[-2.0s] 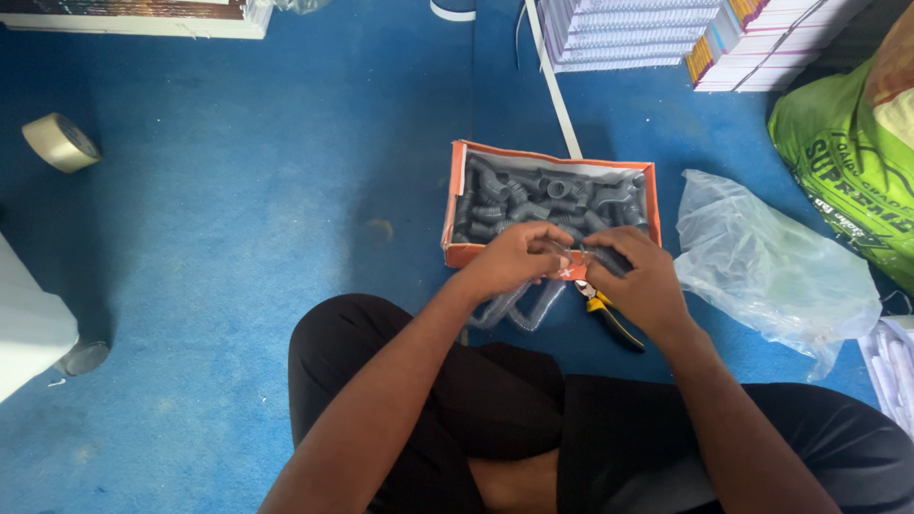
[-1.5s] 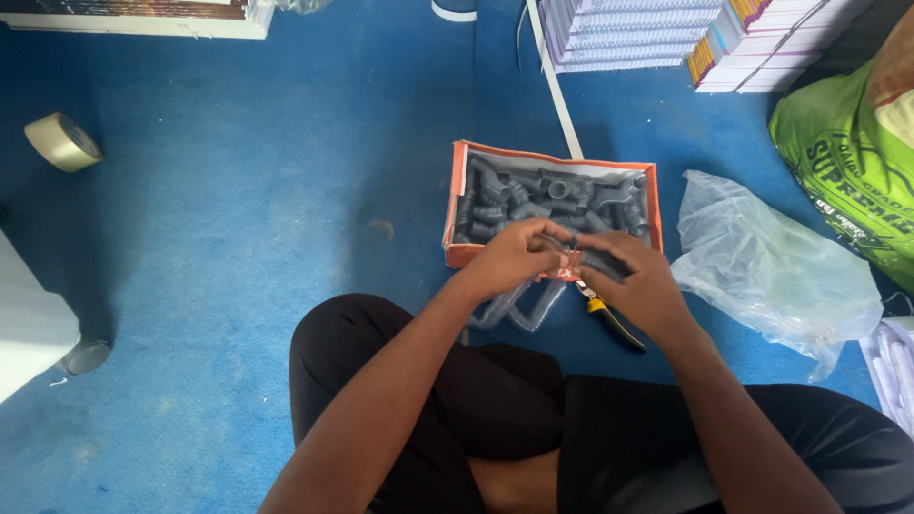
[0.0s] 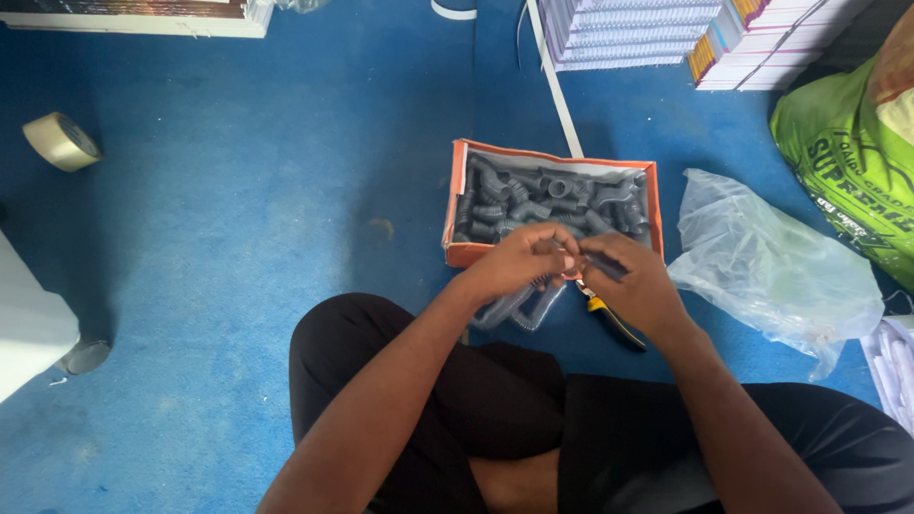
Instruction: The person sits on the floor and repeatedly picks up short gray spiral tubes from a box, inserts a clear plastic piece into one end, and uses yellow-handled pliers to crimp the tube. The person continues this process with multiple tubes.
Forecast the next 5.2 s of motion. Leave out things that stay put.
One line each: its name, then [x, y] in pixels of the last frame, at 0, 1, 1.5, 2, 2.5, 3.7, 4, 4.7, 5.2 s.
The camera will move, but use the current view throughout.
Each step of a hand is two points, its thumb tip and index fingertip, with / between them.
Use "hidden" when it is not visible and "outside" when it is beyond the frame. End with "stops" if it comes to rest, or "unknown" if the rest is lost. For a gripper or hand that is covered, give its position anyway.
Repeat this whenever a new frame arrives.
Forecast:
yellow-handled pliers: [604, 310] [606, 304] [608, 295] [581, 274] [580, 276] [575, 269] [574, 269] [604, 295] [596, 299]
long clear spiral coil: [504, 304] [505, 280] [505, 279] [505, 280] [509, 281] [512, 280] [511, 282] [502, 280] [497, 305]
short gray spiral tube: [604, 264] [562, 195] [562, 195] [558, 191] [569, 198] [572, 204] [569, 197] [551, 202] [551, 202]
left hand: [573, 259]/[575, 258] [535, 209]/[536, 203] [534, 207]/[535, 204] [533, 210]/[534, 205] [541, 215]/[544, 210] [544, 220]/[546, 211] [542, 215]/[545, 211] [519, 205]/[521, 189] [521, 203]/[538, 198]
right hand: [579, 271]/[579, 245] [609, 333]/[627, 312] [604, 317]/[626, 305] [600, 294]/[573, 279] [595, 290]/[569, 286] [578, 277]/[568, 286] [580, 273]/[553, 272] [602, 315]/[614, 313] [601, 320]/[609, 309]

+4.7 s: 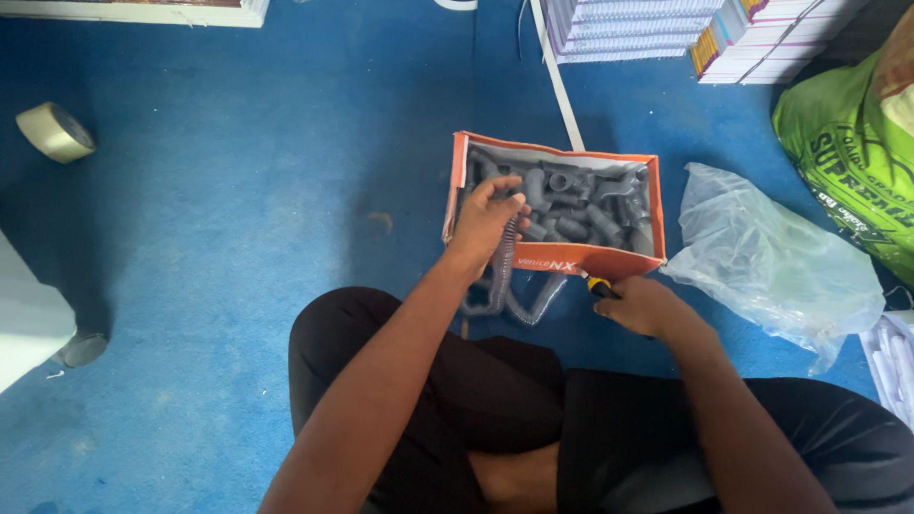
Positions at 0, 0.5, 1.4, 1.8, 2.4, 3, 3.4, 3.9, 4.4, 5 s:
long clear spiral coil: [501, 274] [496, 299] [479, 314] [480, 314] [544, 255] [522, 286] [519, 298] stops
left hand: [519, 199]/[521, 183] [520, 197]/[538, 193] [520, 189]/[527, 193] [523, 191]/[528, 193] [569, 220]/[566, 248] [558, 240]/[560, 225] [568, 247]/[561, 236] [567, 244]/[562, 229] [553, 238]/[560, 226] [560, 246]/[561, 230]
right hand: [600, 310]/[612, 308] [599, 315]/[608, 304] [499, 311]/[483, 279] [501, 301]/[500, 287] [600, 199]/[602, 226] [594, 232]/[586, 234] [572, 249]/[568, 244] [593, 239]/[584, 237] [589, 242]/[579, 241] [571, 254]/[563, 247]

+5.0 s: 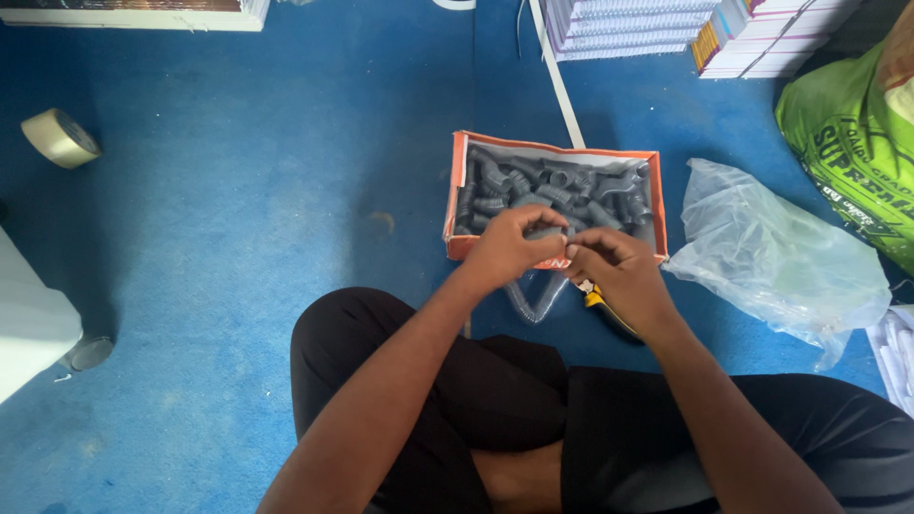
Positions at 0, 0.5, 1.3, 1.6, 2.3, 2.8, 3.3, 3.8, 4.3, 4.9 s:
short gray spiral tube: [576, 234] [581, 231] [582, 229] [580, 231] [584, 244] [592, 240] [596, 236] [588, 245] [595, 245] [599, 238]
right hand: [574, 252]/[566, 245] [580, 246]/[577, 242] [594, 239]/[591, 237] [581, 251]/[578, 243] [569, 261]/[574, 228] [581, 255]/[584, 227] [585, 252]/[590, 227] [570, 262]/[572, 230] [579, 256]/[580, 230] [584, 251]/[590, 226]

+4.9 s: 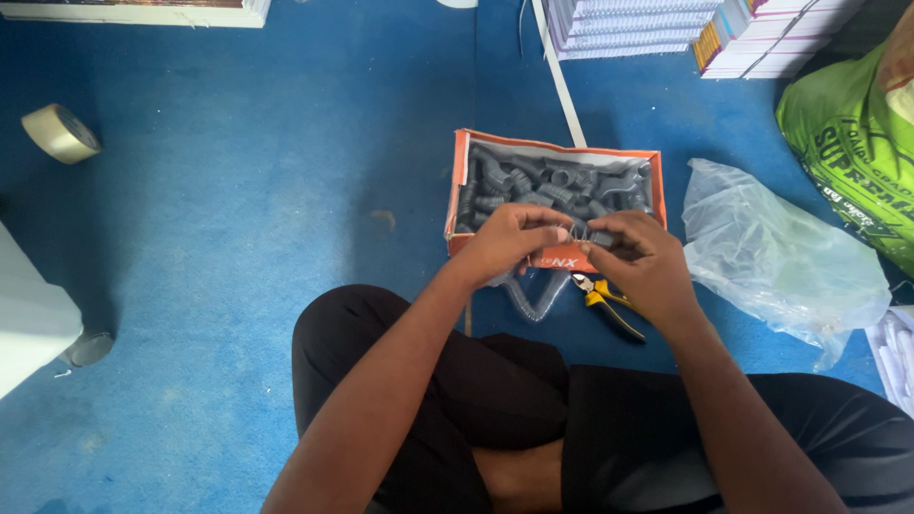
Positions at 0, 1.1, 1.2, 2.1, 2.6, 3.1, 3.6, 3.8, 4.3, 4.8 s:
short gray spiral tube: [600, 237] [594, 247] [596, 246] [599, 243] [589, 247] [598, 247] [607, 240] [604, 240] [587, 252] [600, 249]
left hand: [563, 233]/[570, 225] [579, 250]/[578, 242] [577, 250]/[578, 238] [569, 242]/[574, 231] [574, 247]/[577, 237] [576, 251]/[579, 240] [567, 243]/[573, 229] [568, 243]/[574, 228] [571, 251]/[576, 238] [573, 252]/[578, 238]
right hand: [585, 250]/[591, 226] [575, 257]/[580, 233] [574, 254]/[582, 233] [583, 259]/[583, 228] [571, 264]/[576, 233] [576, 257]/[582, 232] [594, 251]/[594, 227] [585, 255]/[588, 226] [567, 267]/[570, 236] [576, 258]/[581, 233]

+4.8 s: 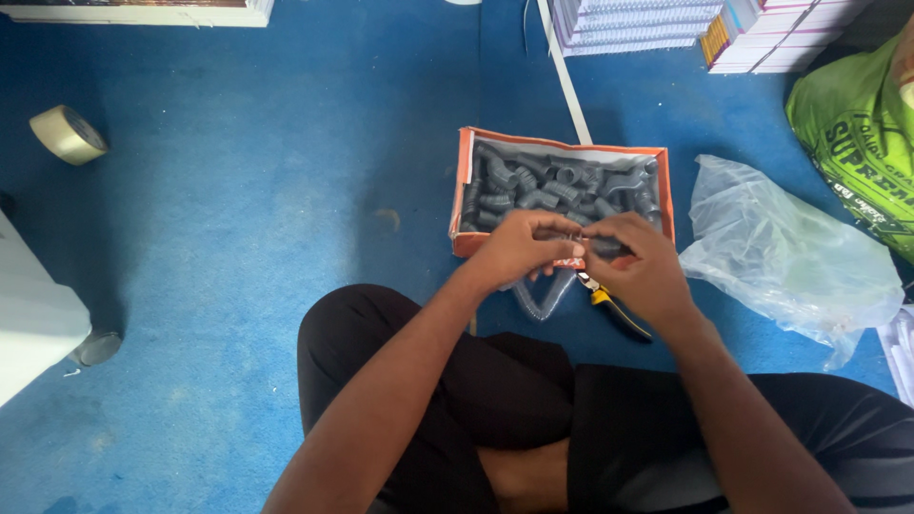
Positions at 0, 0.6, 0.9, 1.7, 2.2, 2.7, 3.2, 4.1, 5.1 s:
left hand: [579, 251]/[583, 236] [567, 242]/[576, 225] [569, 246]/[577, 229] [581, 253]/[587, 239] [569, 243]/[578, 224] [572, 244]/[577, 224] [579, 254]/[582, 235] [564, 240]/[572, 223] [574, 249]/[573, 229]

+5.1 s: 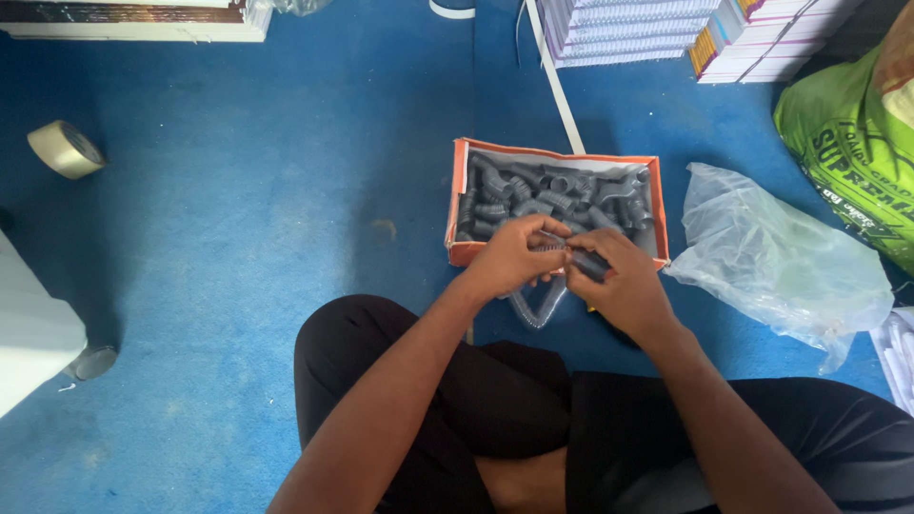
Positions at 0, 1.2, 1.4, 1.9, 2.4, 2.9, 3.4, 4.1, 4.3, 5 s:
short gray spiral tube: [590, 264] [596, 258] [590, 261] [591, 265] [609, 258] [605, 256] [594, 260] [595, 264] [602, 260] [611, 255]
right hand: [569, 272]/[572, 244] [573, 267]/[574, 234] [569, 273]/[569, 235] [567, 274]/[569, 247] [582, 263]/[589, 235] [579, 259]/[584, 233] [569, 272]/[571, 237] [570, 273]/[572, 244] [576, 267]/[581, 238] [584, 260]/[589, 232]

